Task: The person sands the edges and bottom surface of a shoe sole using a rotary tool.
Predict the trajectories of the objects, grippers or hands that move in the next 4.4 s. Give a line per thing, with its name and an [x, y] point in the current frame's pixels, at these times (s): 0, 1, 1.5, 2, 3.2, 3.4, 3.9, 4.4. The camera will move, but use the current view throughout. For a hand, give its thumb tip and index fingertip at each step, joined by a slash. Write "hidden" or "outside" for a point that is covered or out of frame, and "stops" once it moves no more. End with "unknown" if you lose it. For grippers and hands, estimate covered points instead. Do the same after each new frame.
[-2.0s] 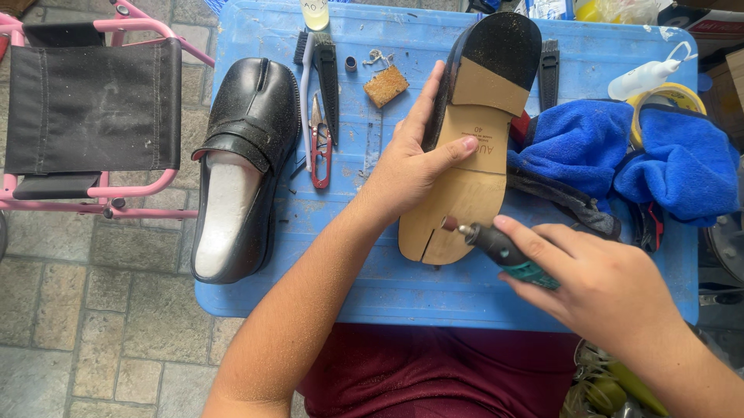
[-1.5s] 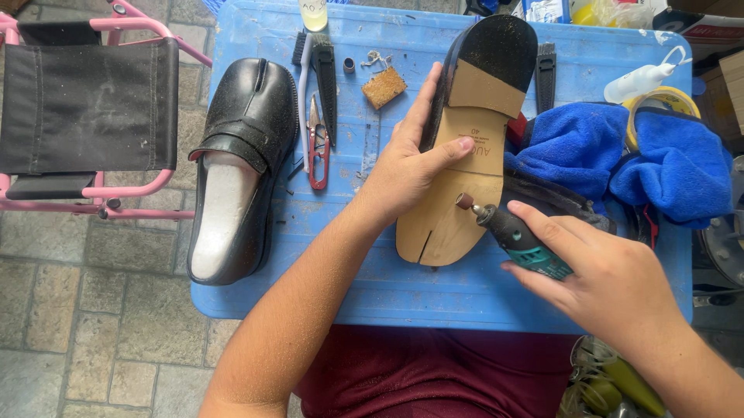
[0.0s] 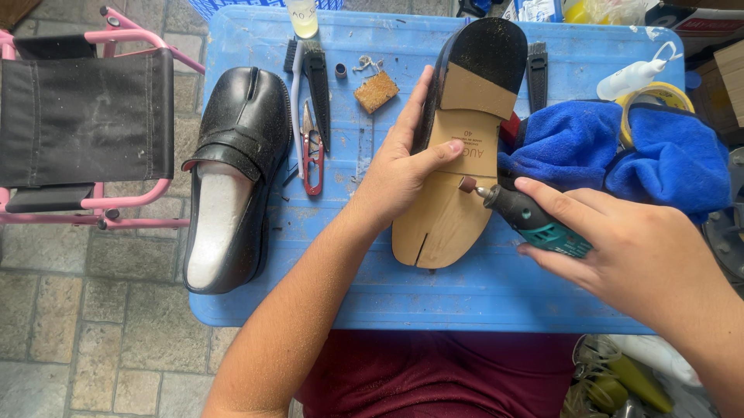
teal and black rotary tool: [546, 229] [534, 233] [531, 230] [529, 223] [516, 242] [528, 217] [514, 248] [526, 214]
right hand: [525, 256]/[520, 180] [516, 259]/[501, 188] [520, 257]/[497, 188] [519, 247]/[504, 182] [506, 264]/[483, 198] [520, 239]/[501, 172] [510, 269]/[474, 202] [513, 242]/[494, 167]

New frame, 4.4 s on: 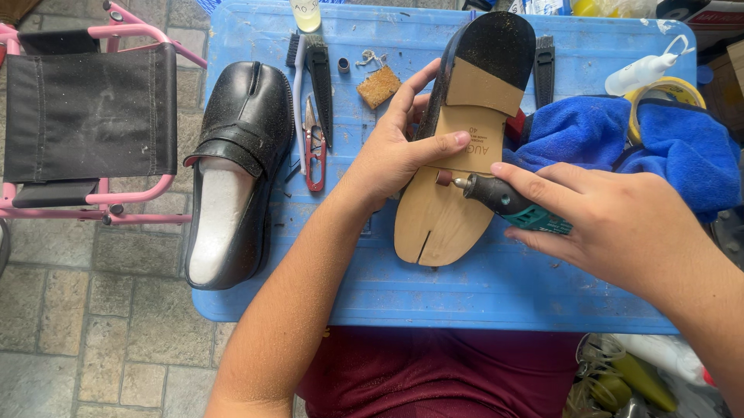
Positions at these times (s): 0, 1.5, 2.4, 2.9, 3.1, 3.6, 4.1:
black split-toe loafer with tan sole: [467, 139] [443, 147] [428, 244] [412, 237] stops
teal and black rotary tool: [529, 211] [617, 284] [602, 271] [581, 270] [556, 287] [547, 287] [542, 299]
left hand: [465, 141]/[440, 62] [433, 143]/[342, 53] [363, 260]/[288, 204] [348, 273]/[313, 230] [372, 284]/[330, 241] [385, 290]/[332, 252] [384, 292]/[329, 253]
right hand: [516, 240]/[496, 164] [638, 294]/[592, 229] [625, 279]/[581, 214] [591, 291]/[578, 216] [552, 310]/[544, 236] [542, 312]/[535, 236] [532, 327]/[525, 246]

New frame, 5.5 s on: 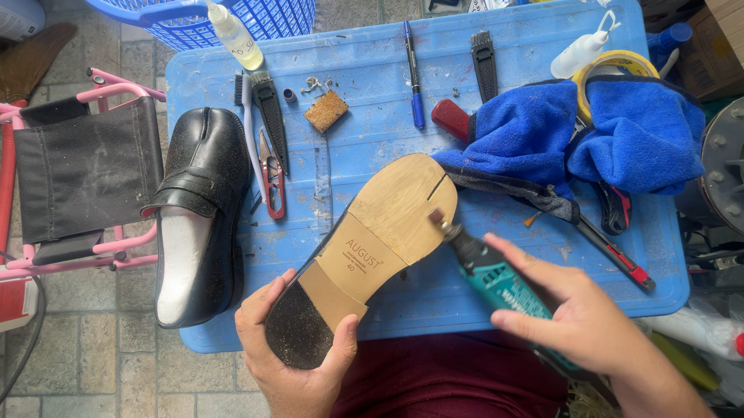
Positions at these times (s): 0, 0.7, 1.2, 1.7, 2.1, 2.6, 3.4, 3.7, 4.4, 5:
black split-toe loafer with tan sole: [362, 257] [361, 256] [363, 258] [365, 257] [366, 256] [364, 258] [368, 213] stops
teal and black rotary tool: [507, 293] [511, 280] [506, 281] [504, 290] [494, 300] [486, 308] [518, 250] [497, 275] [499, 279] [509, 279]
left hand: [355, 315]/[277, 282] [365, 321]/[279, 282] [369, 321]/[281, 283] [377, 328]/[286, 283] [379, 326]/[288, 281] [377, 328]/[286, 284] [289, 183]/[305, 145] [291, 187]/[302, 147] [289, 192]/[300, 149] [278, 189]/[291, 146]
right hand: [497, 322]/[487, 240] [504, 309]/[494, 230] [500, 310]/[491, 231] [495, 315]/[485, 236] [487, 333]/[478, 247] [483, 343]/[468, 258] [496, 278]/[493, 208] [477, 303]/[461, 232] [489, 305]/[461, 232] [496, 308]/[476, 239]

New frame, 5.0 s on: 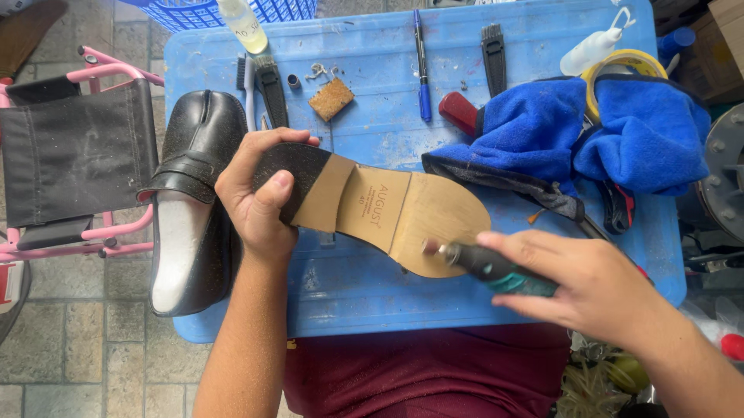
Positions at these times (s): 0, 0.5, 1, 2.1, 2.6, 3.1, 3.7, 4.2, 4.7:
black split-toe loafer with tan sole: [372, 206] [366, 202] [366, 190] [386, 211] [388, 212] [388, 212] [385, 207] stops
teal and black rotary tool: [514, 276] [525, 242] [534, 266] [514, 256] [506, 267] [491, 280] [528, 258] [512, 273] [526, 260]
left hand: [285, 180]/[298, 136] [272, 170]/[289, 127] [266, 173]/[278, 138] [389, 276]/[309, 232] [391, 277]/[312, 233] [390, 276]/[311, 233] [387, 275]/[304, 226] stops
right hand: [499, 306]/[481, 236] [508, 269]/[498, 192] [517, 292]/[522, 215] [502, 272]/[505, 203] [491, 283]/[495, 213] [477, 302]/[478, 226] [511, 272]/[518, 200] [501, 295]/[502, 220] [510, 275]/[513, 204]

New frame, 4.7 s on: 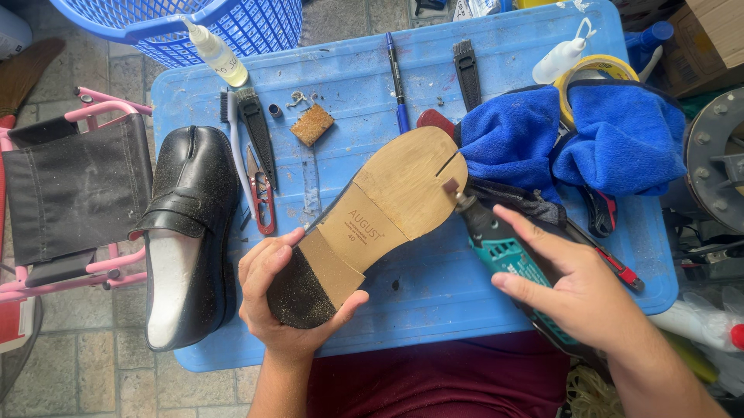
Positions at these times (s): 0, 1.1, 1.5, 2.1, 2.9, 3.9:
teal and black rotary tool: [511, 266] [504, 262] [504, 260] [497, 273] [555, 273] [509, 263]
left hand: [371, 292]/[284, 249] [374, 291]/[286, 250] [375, 291]/[287, 250] [375, 291]/[287, 250] [299, 243]/[277, 181] [303, 191]/[304, 143]
right hand: [497, 282]/[496, 211] [491, 281]/[490, 211] [491, 278]/[492, 207] [485, 294]/[489, 218] [549, 305]/[534, 229] [497, 284]/[490, 214]

